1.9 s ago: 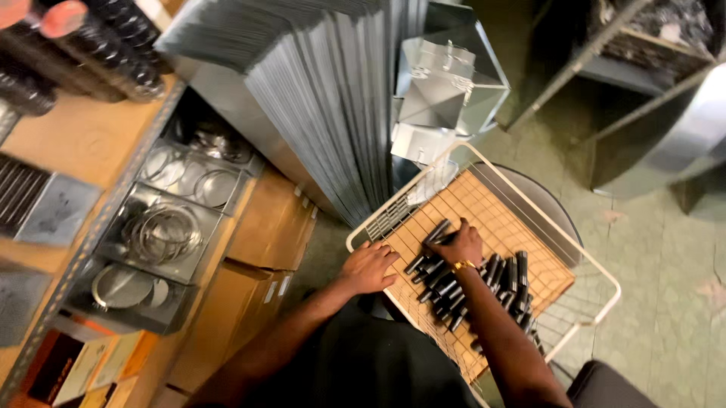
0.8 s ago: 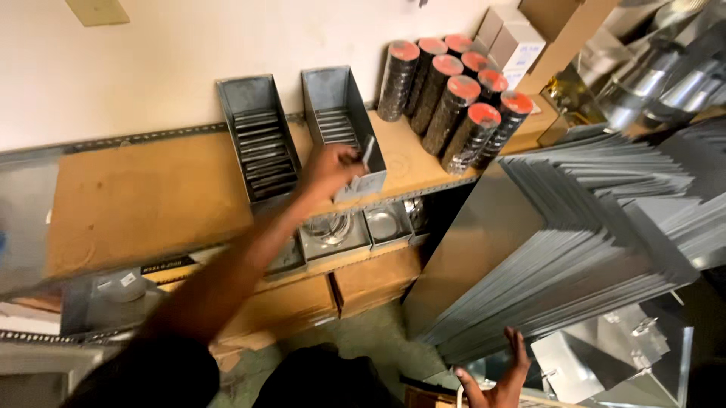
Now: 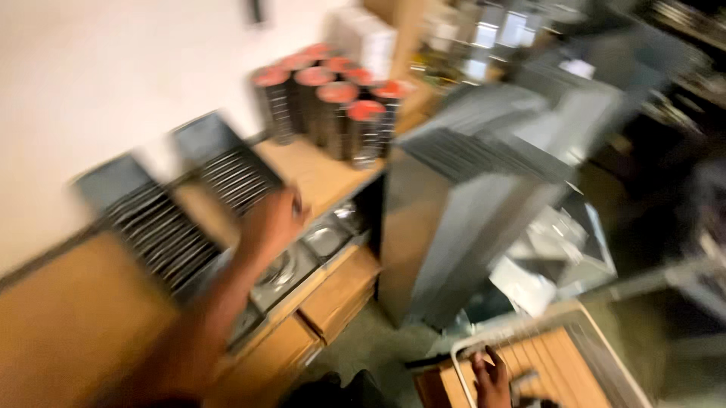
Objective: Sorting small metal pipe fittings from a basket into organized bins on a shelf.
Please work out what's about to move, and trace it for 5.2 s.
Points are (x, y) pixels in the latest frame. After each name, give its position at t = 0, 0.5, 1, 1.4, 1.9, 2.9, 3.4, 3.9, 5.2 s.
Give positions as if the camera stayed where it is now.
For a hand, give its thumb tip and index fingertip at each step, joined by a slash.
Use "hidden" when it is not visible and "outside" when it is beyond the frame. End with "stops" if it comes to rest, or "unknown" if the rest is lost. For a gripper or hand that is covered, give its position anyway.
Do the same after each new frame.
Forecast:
dark metal pipe nipple: hidden hidden hidden (482, 395) (487, 353) (263, 202) (266, 214) hidden hidden
dark metal pipe nipple: hidden (520, 381) (520, 381) (520, 381) (520, 381) hidden hidden hidden (495, 392)
left hand: (309, 210)/(295, 208) outside (521, 393)/(506, 374) (518, 385)/(507, 377) (487, 361)/(485, 365) (250, 216)/(250, 208) (245, 221)/(248, 220) (360, 281)/(350, 278) (484, 391)/(478, 397)
right hand: (479, 355)/(487, 347) outside outside outside outside (387, 294)/(396, 270) (378, 285)/(399, 259) (439, 346)/(457, 326) outside

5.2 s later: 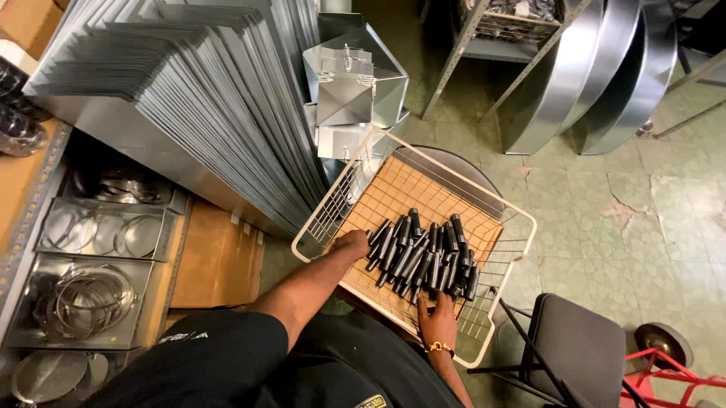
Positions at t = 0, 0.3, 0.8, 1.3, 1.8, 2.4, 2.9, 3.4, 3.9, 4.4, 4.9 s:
dark metal pipe nipple: (369, 237) (351, 234) (10, 292) outside hidden hidden hidden hidden hidden hidden hidden
dark metal pipe nipple: hidden hidden hidden hidden hidden (376, 244) (380, 240) (383, 235) (339, 258) (22, 290) outside
left hand: (358, 243)/(358, 250) (354, 238)/(352, 237) (11, 295)/(21, 279) outside outside (336, 277)/(332, 275) (370, 258)/(402, 224) (382, 256)/(391, 204) (324, 320)/(304, 219) (57, 290)/(44, 264) outside
right hand: (419, 295)/(432, 293) (418, 297)/(433, 291) (285, 261)/(289, 238) (221, 250)/(226, 227) (256, 253)/(267, 229) (416, 289)/(429, 281) (417, 305)/(430, 296) (421, 291)/(431, 283) (339, 284)/(336, 271) (184, 295)/(165, 247) (197, 267)/(191, 225)

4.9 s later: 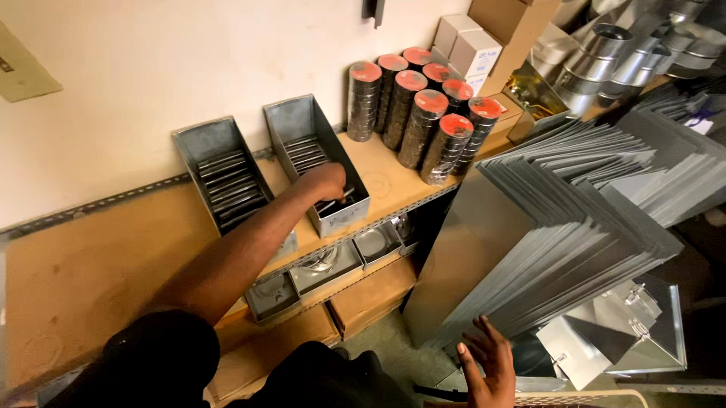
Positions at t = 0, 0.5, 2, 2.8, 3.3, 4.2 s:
thick dark metal pipe nipple: hidden hidden outside (494, 391) (227, 160) hidden
left hand: (340, 199)/(330, 197) (348, 202)/(337, 199) outside outside/(508, 388) (236, 172)/(222, 157) (228, 184)/(222, 174)
right hand: (461, 349)/(483, 319) outside/(524, 396) outside outside/(493, 392) (437, 334)/(451, 297) (447, 337)/(466, 307)

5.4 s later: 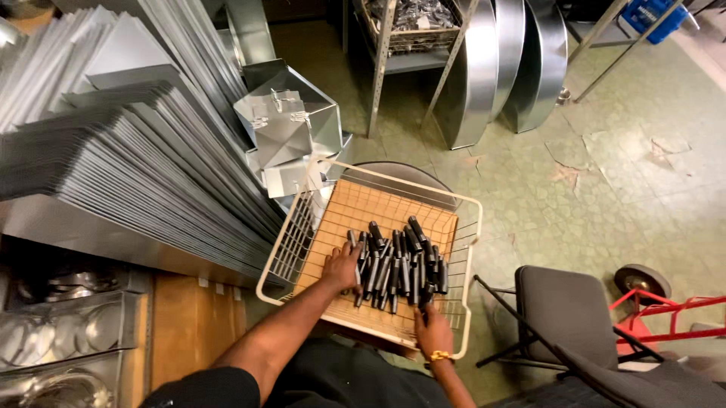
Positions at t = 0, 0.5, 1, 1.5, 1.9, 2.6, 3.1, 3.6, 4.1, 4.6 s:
thick dark metal pipe nipple: hidden (367, 268) (327, 279) (166, 337) outside hidden hidden hidden hidden hidden
left hand: (363, 293)/(361, 242) (381, 289)/(364, 236) (281, 304)/(279, 281) (166, 354)/(151, 334) outside outside outside (308, 296)/(297, 302) (349, 260)/(338, 264) (349, 255)/(346, 253)
right hand: (415, 310)/(422, 313) (409, 290)/(405, 298) (329, 293)/(317, 280) (205, 339)/(216, 327) outside/(30, 388) (111, 338)/(104, 326) (212, 308)/(204, 292) (369, 285)/(361, 281) (425, 312)/(420, 305) (434, 305)/(426, 299)

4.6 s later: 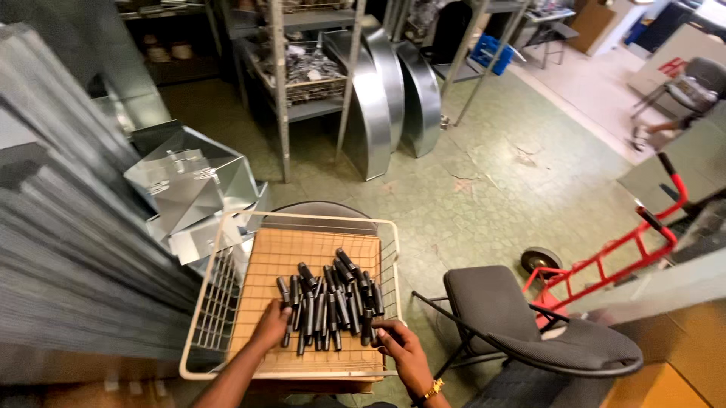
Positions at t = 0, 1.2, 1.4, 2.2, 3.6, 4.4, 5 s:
dark metal pipe nipple: (284, 294) outside outside hidden hidden hidden hidden
thick dark metal pipe nipple: hidden hidden hidden hidden hidden (312, 367) outside
left hand: (290, 306)/(286, 304) outside outside outside (330, 319)/(315, 329) (312, 394)/(304, 380) outside
right hand: (379, 330)/(371, 327) outside outside outside (403, 339)/(389, 345) (319, 369)/(316, 352) outside

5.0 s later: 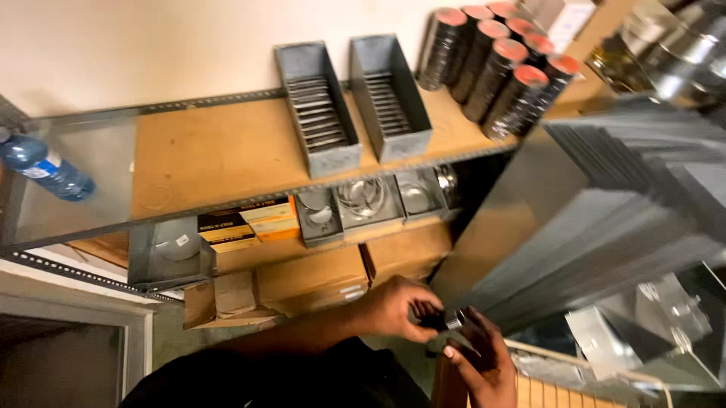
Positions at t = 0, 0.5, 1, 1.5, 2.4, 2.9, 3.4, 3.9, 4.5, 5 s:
thick dark metal pipe nipple: (442, 321) (326, 91) hidden hidden hidden hidden hidden hidden hidden hidden
dark metal pipe nipple: hidden hidden hidden hidden outside outside outside (506, 334) (399, 156) (390, 74)
left hand: (435, 333)/(440, 316) (326, 107)/(323, 89) (319, 112)/(320, 116) (386, 189)/(383, 188) outside outside outside (507, 343)/(514, 342) (396, 162)/(397, 161) (378, 77)/(377, 74)
right hand: (448, 352)/(471, 312) (449, 298)/(458, 281) (452, 293)/(450, 293) (458, 318)/(452, 321) outside outside outside outside (470, 347)/(466, 335) (471, 250)/(469, 240)

